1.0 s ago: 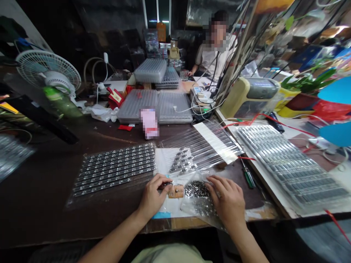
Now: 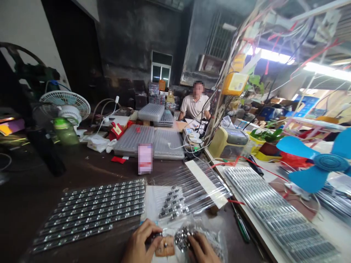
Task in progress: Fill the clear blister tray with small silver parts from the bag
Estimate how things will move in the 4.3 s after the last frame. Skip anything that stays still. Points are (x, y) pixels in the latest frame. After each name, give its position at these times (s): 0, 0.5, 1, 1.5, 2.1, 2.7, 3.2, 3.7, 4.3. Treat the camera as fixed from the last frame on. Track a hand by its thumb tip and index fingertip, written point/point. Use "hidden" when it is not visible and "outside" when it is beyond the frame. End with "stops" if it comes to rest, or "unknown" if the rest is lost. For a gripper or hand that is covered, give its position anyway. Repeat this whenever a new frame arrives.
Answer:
small silver clasp: (158, 235) (168, 236) (172, 240) (153, 219) (125, 209) hidden hidden hidden hidden
small silver clasp: hidden hidden hidden hidden hidden hidden (155, 229) (163, 238) (164, 240)
left hand: (159, 231)/(163, 231) (170, 237)/(174, 235) (172, 244)/(175, 241) (155, 216)/(157, 215) (126, 208)/(127, 207) (140, 210)/(142, 211) (153, 230)/(158, 230) (161, 236)/(166, 234) (162, 236)/(167, 237)
right hand: (193, 245)/(188, 233) (191, 245)/(187, 235) (194, 244)/(187, 234) (164, 235)/(164, 238) (164, 238)/(162, 232) (186, 248)/(182, 242) (184, 243)/(184, 234) (190, 243)/(183, 233) (174, 237)/(173, 239)

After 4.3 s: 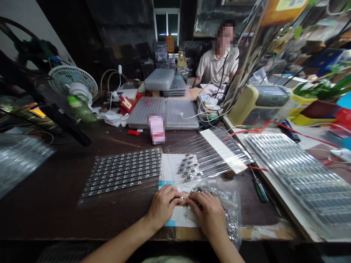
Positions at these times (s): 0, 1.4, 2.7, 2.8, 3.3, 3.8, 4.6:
small silver clasp: hidden hidden (180, 170) (176, 171) (181, 197) (181, 200) (175, 188)
left hand: (179, 196)/(184, 197) (188, 201)/(191, 201) (181, 169)/(181, 171) (177, 171)/(178, 171) (180, 197)/(184, 196) (181, 198)/(186, 198) (177, 190)/(180, 190)
right hand: (190, 198)/(190, 199) (203, 203)/(199, 200) (204, 201)/(200, 200) (203, 201)/(200, 200) (203, 199)/(201, 198) (202, 200)/(198, 198) (204, 202)/(195, 193)

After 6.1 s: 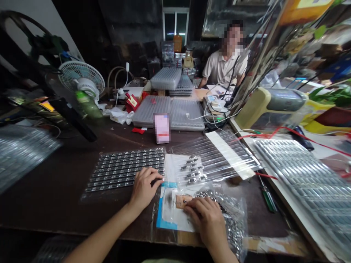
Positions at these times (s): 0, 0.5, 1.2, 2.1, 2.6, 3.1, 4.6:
small silver clasp: hidden hidden (175, 180) (184, 201) (178, 189) (190, 198) hidden
left hand: (162, 179)/(164, 178) (152, 177)/(155, 175) (176, 179)/(179, 177) (185, 201)/(189, 199) (178, 190)/(182, 190) (189, 198)/(192, 197) (186, 175)/(188, 176)
right hand: (189, 202)/(187, 203) (185, 199)/(181, 198) (207, 206)/(201, 198) (204, 203)/(199, 200) (186, 199)/(183, 194) (205, 206)/(201, 202) (190, 201)/(190, 197)

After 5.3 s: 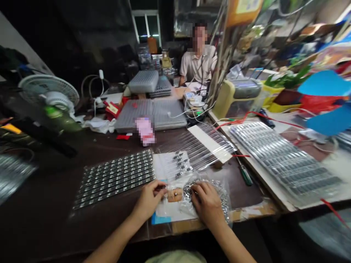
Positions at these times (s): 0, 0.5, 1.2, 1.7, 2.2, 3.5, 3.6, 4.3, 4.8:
small silver clasp: (164, 189) (175, 195) (167, 186) (180, 190) (181, 195) hidden hidden hidden hidden
small silver clasp: hidden hidden hidden hidden hidden (172, 177) (169, 178) (174, 195) (175, 196)
left hand: (167, 188)/(169, 186) (175, 195)/(178, 192) (168, 186)/(171, 185) (179, 190)/(182, 188) (181, 196)/(184, 195) (171, 174)/(174, 174) (169, 176)/(172, 174) (175, 194)/(178, 192) (176, 195)/(179, 193)
right hand: (194, 190)/(191, 189) (195, 190)/(189, 185) (175, 193)/(171, 192) (195, 193)/(192, 191) (197, 192)/(192, 188) unknown

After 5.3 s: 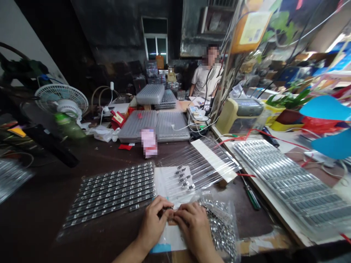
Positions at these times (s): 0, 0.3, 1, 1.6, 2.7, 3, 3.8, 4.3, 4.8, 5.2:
small silver clasp: (169, 209) (169, 204) (183, 216) (170, 203) hidden hidden hidden hidden hidden hidden
small silver clasp: hidden hidden hidden hidden (169, 180) (164, 204) (179, 215) (174, 211) (169, 207) (165, 203)
left hand: (171, 207)/(174, 206) (171, 205)/(174, 205) (183, 217)/(186, 214) (171, 204)/(173, 202) (170, 180)/(172, 179) (165, 206)/(168, 206) (178, 215)/(181, 212) unknown
right hand: (175, 212)/(174, 214) (192, 213)/(186, 205) (199, 215)/(196, 213) (194, 216)/(190, 212) unknown

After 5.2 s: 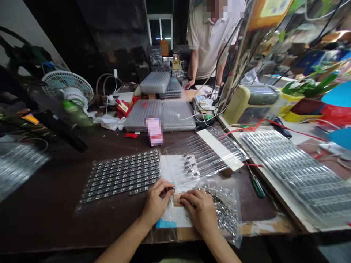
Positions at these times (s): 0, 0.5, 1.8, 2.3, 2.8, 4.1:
small silver clasp: (171, 188) (172, 188) (149, 187) hidden hidden hidden
small silver clasp: hidden hidden hidden (185, 162) (170, 186) (175, 191)
left hand: (173, 188)/(175, 188) (174, 189)/(177, 188) (151, 185)/(153, 184) (187, 163)/(187, 163) (173, 185)/(174, 182) (175, 190)/(179, 189)
right hand: (184, 198)/(181, 197) (202, 201)/(196, 193) (182, 198)/(182, 200) (184, 198)/(180, 198) unknown

